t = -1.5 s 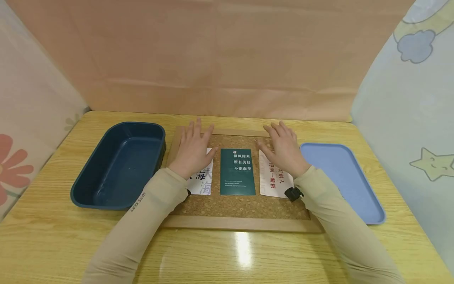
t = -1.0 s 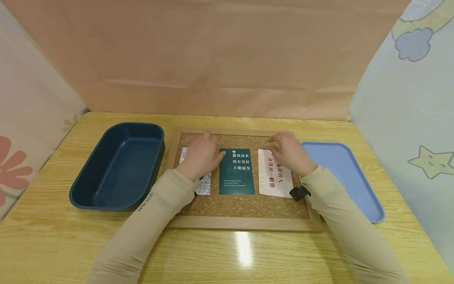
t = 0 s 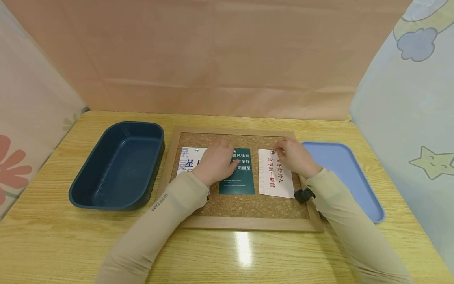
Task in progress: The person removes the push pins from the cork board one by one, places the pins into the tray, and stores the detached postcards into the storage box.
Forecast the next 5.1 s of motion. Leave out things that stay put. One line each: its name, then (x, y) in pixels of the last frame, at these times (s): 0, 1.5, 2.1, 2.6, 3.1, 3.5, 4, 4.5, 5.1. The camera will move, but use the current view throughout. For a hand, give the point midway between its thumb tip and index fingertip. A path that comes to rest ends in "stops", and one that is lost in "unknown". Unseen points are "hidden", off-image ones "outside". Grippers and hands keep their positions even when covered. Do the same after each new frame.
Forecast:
small metal push pin: (273, 152) (273, 152) (273, 152) (273, 152) (272, 152) (272, 152) (273, 153) (276, 152) (282, 150)
left hand: (238, 156) (264, 171) (276, 182) (280, 183) stops

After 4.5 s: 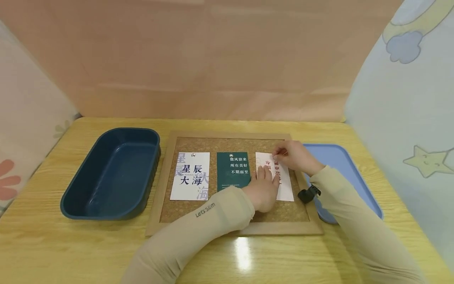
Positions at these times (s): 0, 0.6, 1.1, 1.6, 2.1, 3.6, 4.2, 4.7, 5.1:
small metal push pin: (274, 155) (279, 152) (288, 151) (297, 152) (304, 155) hidden hidden hidden hidden
right hand: (279, 157) (285, 154) (293, 153) (303, 153) (309, 156) (299, 153) (289, 154) (282, 160) (280, 159)

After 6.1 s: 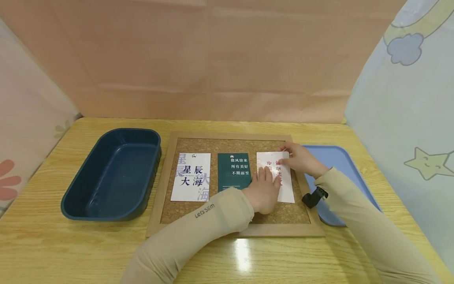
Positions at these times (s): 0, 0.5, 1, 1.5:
left hand: (282, 189) (281, 188) (272, 183) (259, 178)

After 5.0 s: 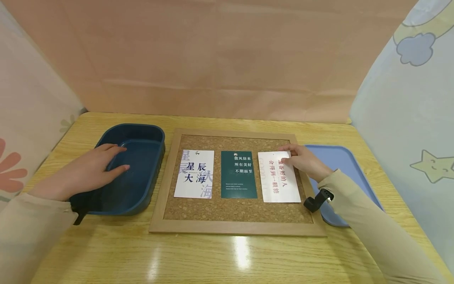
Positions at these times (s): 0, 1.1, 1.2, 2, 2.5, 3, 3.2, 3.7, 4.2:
pale pink postcard with red text: (279, 177) (279, 177) (280, 177) (279, 176) (276, 172) (269, 172) (265, 172) (256, 173) (247, 172)
left hand: (127, 160) (88, 162) stops
right hand: (284, 156) (285, 157) (285, 157) (284, 155) (281, 152) (273, 150) (269, 150) (260, 150) (252, 149)

